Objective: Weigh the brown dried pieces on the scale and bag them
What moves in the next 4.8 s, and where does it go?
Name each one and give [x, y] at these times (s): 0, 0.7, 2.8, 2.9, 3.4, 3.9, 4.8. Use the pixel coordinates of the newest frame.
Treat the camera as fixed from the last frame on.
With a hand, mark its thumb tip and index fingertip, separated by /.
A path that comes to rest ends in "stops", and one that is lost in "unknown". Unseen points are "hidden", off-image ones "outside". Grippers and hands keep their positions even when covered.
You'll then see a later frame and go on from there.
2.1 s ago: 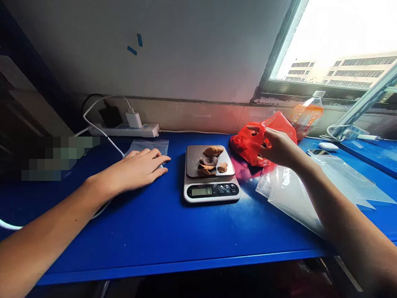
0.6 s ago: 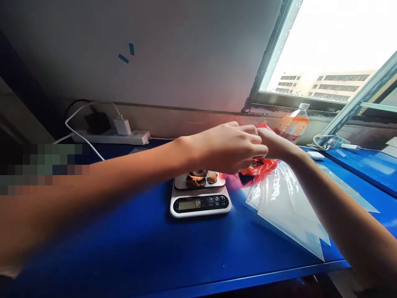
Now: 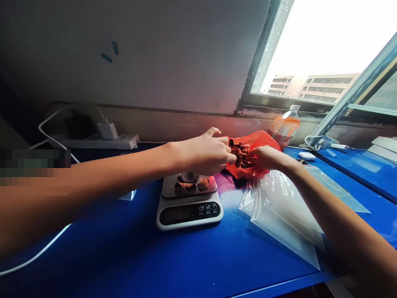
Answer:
left hand: [222, 162]/[222, 169] [220, 159]/[221, 164] [152, 188]/[159, 186] [153, 188]/[159, 186] [152, 189]/[158, 186] [151, 191]/[158, 188] [150, 191]/[158, 187]
right hand: [254, 159]/[255, 163] [253, 155]/[250, 154] [250, 167]/[248, 171] [250, 168]/[249, 172] [275, 157]/[270, 156] [302, 172]/[293, 168] [303, 163]/[302, 161]

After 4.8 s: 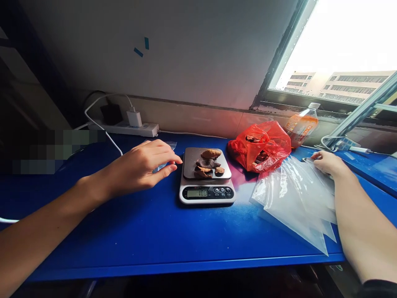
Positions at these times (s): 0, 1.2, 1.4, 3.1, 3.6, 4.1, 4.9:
clear zip bag: [310, 187] [86, 200] [84, 226] hidden hidden hidden [135, 197]
black smartphone: [308, 159] [308, 159] [308, 159] [331, 171] [339, 170] [333, 160] [333, 160]
left hand: [174, 169]/[180, 167] [173, 151]/[179, 145] [182, 162]/[183, 162] unknown
right hand: [316, 161]/[314, 160] [163, 159]/[173, 138] [167, 169]/[187, 145] [320, 168]/[341, 169] [328, 168]/[357, 170] [263, 152]/[263, 145] [207, 176]/[218, 172]

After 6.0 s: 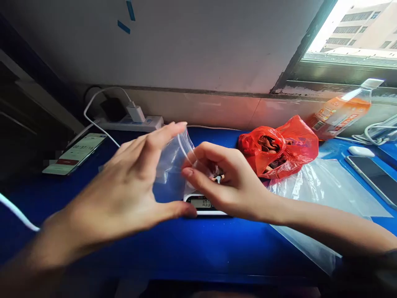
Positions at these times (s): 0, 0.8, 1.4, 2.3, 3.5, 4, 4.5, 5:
clear zip bag: [169, 170] [159, 173] [164, 177] [164, 182] [155, 187] [148, 185] [180, 180] [193, 210]
handful of brown dried pieces: [217, 175] [207, 172] [210, 167] [214, 167] hidden [146, 196] [184, 212] [195, 237]
left hand: [190, 200]/[174, 118] [175, 182]/[166, 143] [179, 181]/[171, 147] [183, 184]/[178, 151] [177, 183]/[163, 140] [152, 175]/[148, 134] [143, 149]/[147, 150] [175, 167]/[172, 166]
right hand: [183, 177]/[189, 179] [198, 180]/[203, 171] [205, 168]/[217, 170] [207, 167]/[215, 169] unknown

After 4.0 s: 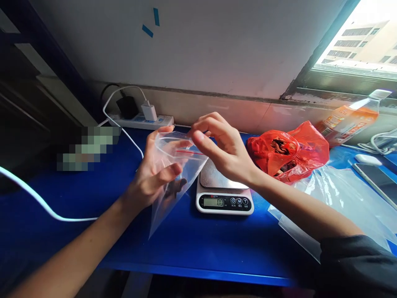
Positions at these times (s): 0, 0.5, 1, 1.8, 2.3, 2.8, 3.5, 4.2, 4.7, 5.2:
clear zip bag: [175, 175] [199, 170] [208, 198] [210, 230] [202, 205] [166, 149] [181, 153] [182, 149] stops
handful of brown dried pieces: [175, 185] [203, 204] [211, 229] [216, 264] [207, 241] [166, 167] [178, 155] [184, 152] stops
left hand: [180, 167]/[173, 129] [170, 142]/[170, 144] [195, 162]/[190, 161] [215, 190]/[210, 189] [197, 173]/[192, 172] [154, 117]/[151, 115] [182, 151]/[181, 137] [187, 157]/[193, 148] [173, 146]/[176, 137] [178, 152]/[177, 142]
right hand: [190, 138]/[191, 143] [214, 156]/[224, 153] [237, 174]/[236, 162] [218, 190]/[210, 179] [239, 175]/[226, 175] [285, 154]/[264, 150] [266, 168]/[252, 169] [264, 180]/[255, 177] [261, 184]/[254, 180] [261, 184]/[253, 178]

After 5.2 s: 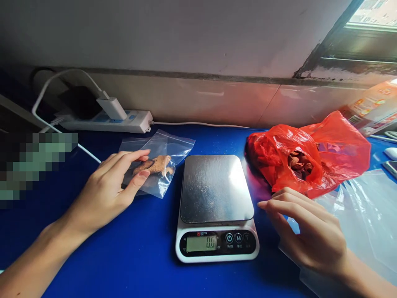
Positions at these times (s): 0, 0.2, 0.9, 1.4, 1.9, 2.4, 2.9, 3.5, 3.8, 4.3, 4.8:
red plastic bag: [308, 156] [308, 156] [308, 156] [308, 156] [308, 156] [308, 156] [304, 160] [310, 172] [318, 177] [331, 192] [356, 236]
left hand: [148, 170]/[150, 153] [148, 174]/[151, 156] [150, 176]/[153, 156] [153, 183]/[161, 161] [158, 172]/[157, 159] [156, 166]/[156, 155] [166, 170]/[168, 165] [170, 179]/[173, 171] [173, 181]/[176, 172] [175, 185]/[178, 174] [178, 186]/[182, 174]
right hand: [271, 214]/[261, 210] [270, 215]/[260, 212] [271, 207]/[262, 207] [270, 197]/[262, 188] [377, 186]/[339, 168] [313, 148]/[307, 147] [279, 166]/[275, 152] [287, 167]/[279, 166] [292, 167]/[280, 163] [300, 166]/[291, 162] [343, 156]/[330, 147]

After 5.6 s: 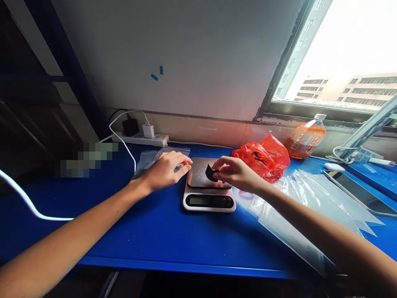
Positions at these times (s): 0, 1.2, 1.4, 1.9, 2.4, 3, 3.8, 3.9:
brown dried piece: hidden hidden hidden hidden [262, 151] [263, 138] [216, 164] [216, 164]
right hand: [214, 177]/[216, 172] [272, 158]/[264, 157] [264, 157]/[254, 154] [260, 157]/[256, 155] [261, 156]/[260, 148] [267, 148]/[271, 139] [230, 154]/[231, 153] [244, 148]/[244, 147]

